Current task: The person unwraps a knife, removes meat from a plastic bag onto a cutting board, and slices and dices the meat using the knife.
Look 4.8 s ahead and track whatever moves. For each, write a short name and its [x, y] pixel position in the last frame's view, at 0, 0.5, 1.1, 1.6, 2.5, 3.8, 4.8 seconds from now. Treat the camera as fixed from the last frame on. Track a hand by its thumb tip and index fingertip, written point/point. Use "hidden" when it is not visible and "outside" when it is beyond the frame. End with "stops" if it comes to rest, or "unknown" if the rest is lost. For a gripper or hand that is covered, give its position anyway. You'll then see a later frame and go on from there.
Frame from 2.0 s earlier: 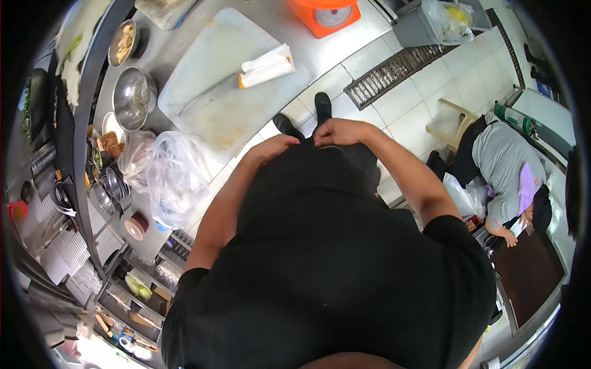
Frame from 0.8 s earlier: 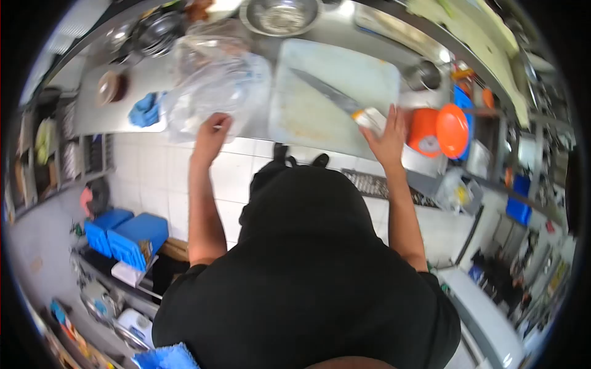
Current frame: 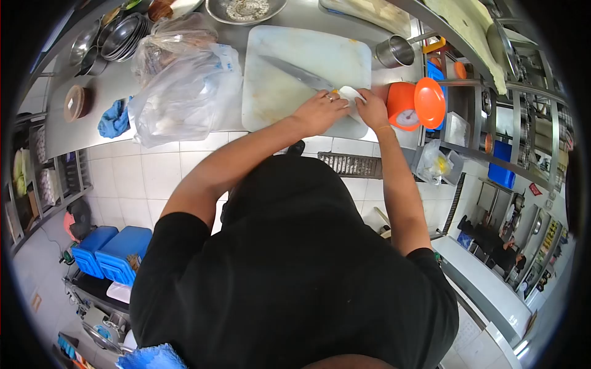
long knife with paper-wrapped yellow handle: [314, 81] [307, 79] [299, 75] [317, 87] [190, 35] [229, 81] [336, 112]
clear plastic bag of meat: [171, 48] [171, 48] [171, 48] [167, 48] [166, 50] [159, 47] [181, 42]
left hand: [335, 116]/[346, 109] [342, 106]/[347, 102] [333, 109]/[336, 104] [182, 53]/[183, 32] [162, 28]/[160, 25] [105, 64]/[96, 62] [165, 54]/[171, 31]
right hand: [356, 98]/[358, 90] [354, 110]/[356, 106] [342, 115]/[344, 89] [333, 111]/[342, 108] [174, 54]/[178, 63] [235, 104]/[242, 112] [332, 149]/[328, 154]

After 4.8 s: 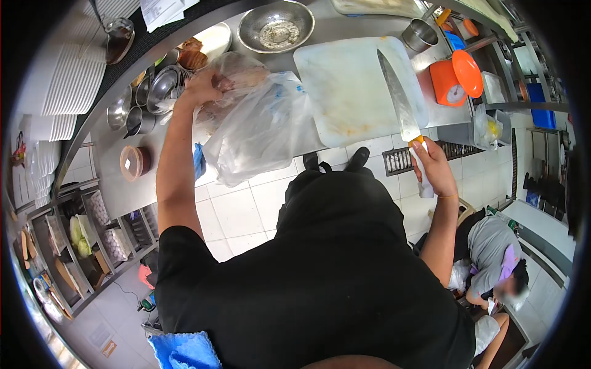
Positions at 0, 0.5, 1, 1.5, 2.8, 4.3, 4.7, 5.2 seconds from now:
long knife with paper-wrapped yellow handle: [403, 109] [431, 109] [446, 107] [420, 117] [394, 98] [402, 100] [401, 99] [395, 114]
slab of smoked meat: hidden [232, 77] [282, 111] [371, 90] [375, 86] [352, 98] [351, 99] [359, 96]
left hand: [221, 96]/[216, 73] [217, 87]/[195, 74] [271, 144]/[247, 130] [349, 91]/[362, 68] [375, 101]/[369, 78] [341, 83]/[341, 96] [340, 88]/[323, 79] [363, 100]/[353, 86]
right hand: [414, 143]/[411, 148] [438, 137]/[433, 142] [453, 128]/[451, 135] [430, 141]/[433, 140] [408, 123]/[415, 119] [414, 123]/[419, 118] [414, 123]/[419, 117] [413, 136]/[416, 130]

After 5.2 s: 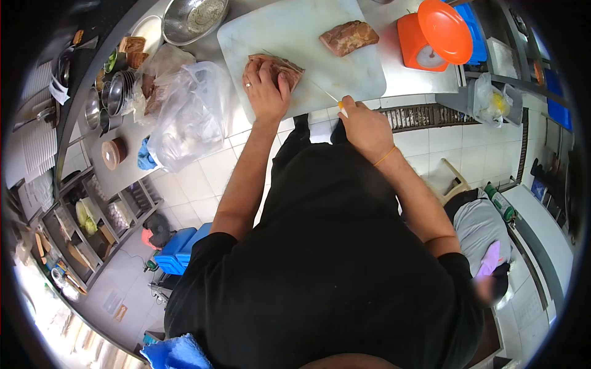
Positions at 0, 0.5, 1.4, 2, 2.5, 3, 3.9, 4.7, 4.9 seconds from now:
long knife with paper-wrapped yellow handle: [319, 89] [323, 91] [314, 66] [313, 87] [312, 85] [311, 87] [333, 84] [296, 81] [310, 90]
right hand: [343, 115]/[350, 107] [357, 120]/[358, 114] [338, 95]/[343, 87] [345, 116]/[345, 111] [344, 114]/[344, 109] [340, 114]/[341, 109] [352, 113]/[359, 105] [330, 110]/[331, 105] [338, 117]/[339, 111]

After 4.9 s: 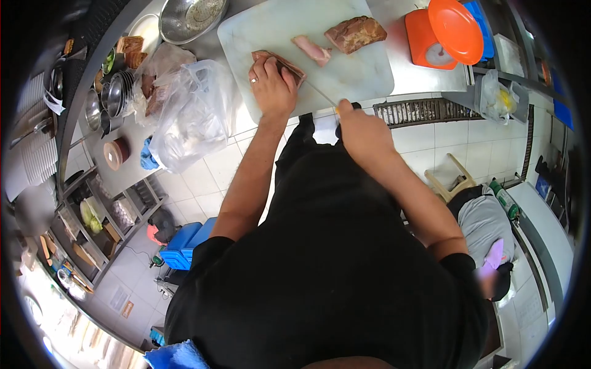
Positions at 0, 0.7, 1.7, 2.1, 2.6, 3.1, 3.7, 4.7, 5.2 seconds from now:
long knife with paper-wrapped yellow handle: [316, 89] [305, 80] [315, 91] [319, 95] [319, 97] [302, 82] [297, 79] [320, 65] [326, 72]
left hand: [286, 71]/[275, 59] [286, 70]/[276, 61] [283, 72]/[272, 62] [283, 71]/[273, 61] [283, 71]/[272, 61] [284, 71]/[273, 60] [284, 72]/[275, 62] [280, 73]/[270, 65] [273, 69]/[259, 57]
right hand: [346, 118]/[346, 111] [337, 109]/[337, 102] [344, 119]/[351, 112] [347, 127]/[353, 121] [356, 131]/[354, 124] [334, 109]/[334, 105] [329, 105]/[330, 101] [345, 99]/[351, 87] [351, 117]/[360, 106]

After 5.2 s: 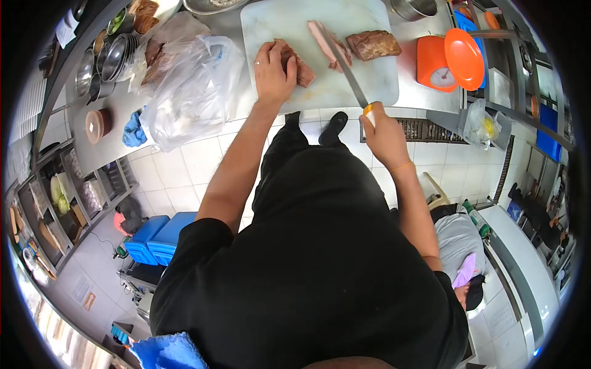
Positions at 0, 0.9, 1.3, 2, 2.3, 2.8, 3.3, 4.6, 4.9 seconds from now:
long knife with paper-wrapped yellow handle: [346, 72] [320, 82] [325, 83] [328, 90] [313, 72] [339, 90] [362, 81] [365, 82] [366, 86]
slab of smoked meat: [295, 64] [298, 59] [300, 57] [301, 58] [302, 59] [296, 62] [263, 55] stops
left hand: [293, 60]/[283, 44] [292, 60]/[282, 43] [291, 58]/[282, 43] [292, 58]/[282, 43] [292, 60]/[282, 44] [298, 59]/[281, 40] [285, 69]/[271, 47] [310, 47]/[297, 30] [320, 64]/[313, 52]
right hand: [362, 118]/[371, 110] [338, 115]/[344, 108] [344, 112]/[349, 109] [347, 122]/[353, 117] [335, 108]/[342, 104] [354, 123]/[364, 117] [374, 125]/[385, 121] [378, 122]/[388, 114] [378, 125]/[388, 120]

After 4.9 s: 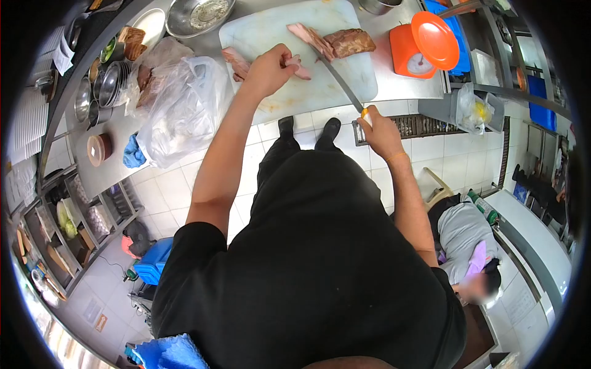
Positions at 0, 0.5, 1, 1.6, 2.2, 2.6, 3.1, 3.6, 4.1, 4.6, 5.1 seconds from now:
long knife with paper-wrapped yellow handle: [343, 84] [342, 88] [330, 97] [326, 92] [327, 92] [320, 89] [325, 93] [318, 89] [306, 75] [310, 85] [293, 63]
left hand: [295, 69]/[287, 59] [286, 78]/[276, 57] [300, 77]/[297, 66] [301, 77]/[299, 63] [301, 78]/[295, 64] [300, 78]/[296, 64] [299, 79]/[294, 64] [291, 72]/[285, 56] [289, 70]/[284, 57] [283, 66]/[281, 55] [281, 65]/[278, 57]
right hand: [360, 119]/[369, 113] [360, 125]/[369, 120] [349, 131]/[359, 124] [345, 127]/[355, 121] [345, 126]/[356, 119] [336, 121]/[346, 112] [343, 127]/[352, 121] [337, 122]/[347, 116] [326, 106]/[335, 97] [328, 117]/[338, 109] [311, 91]/[321, 84]

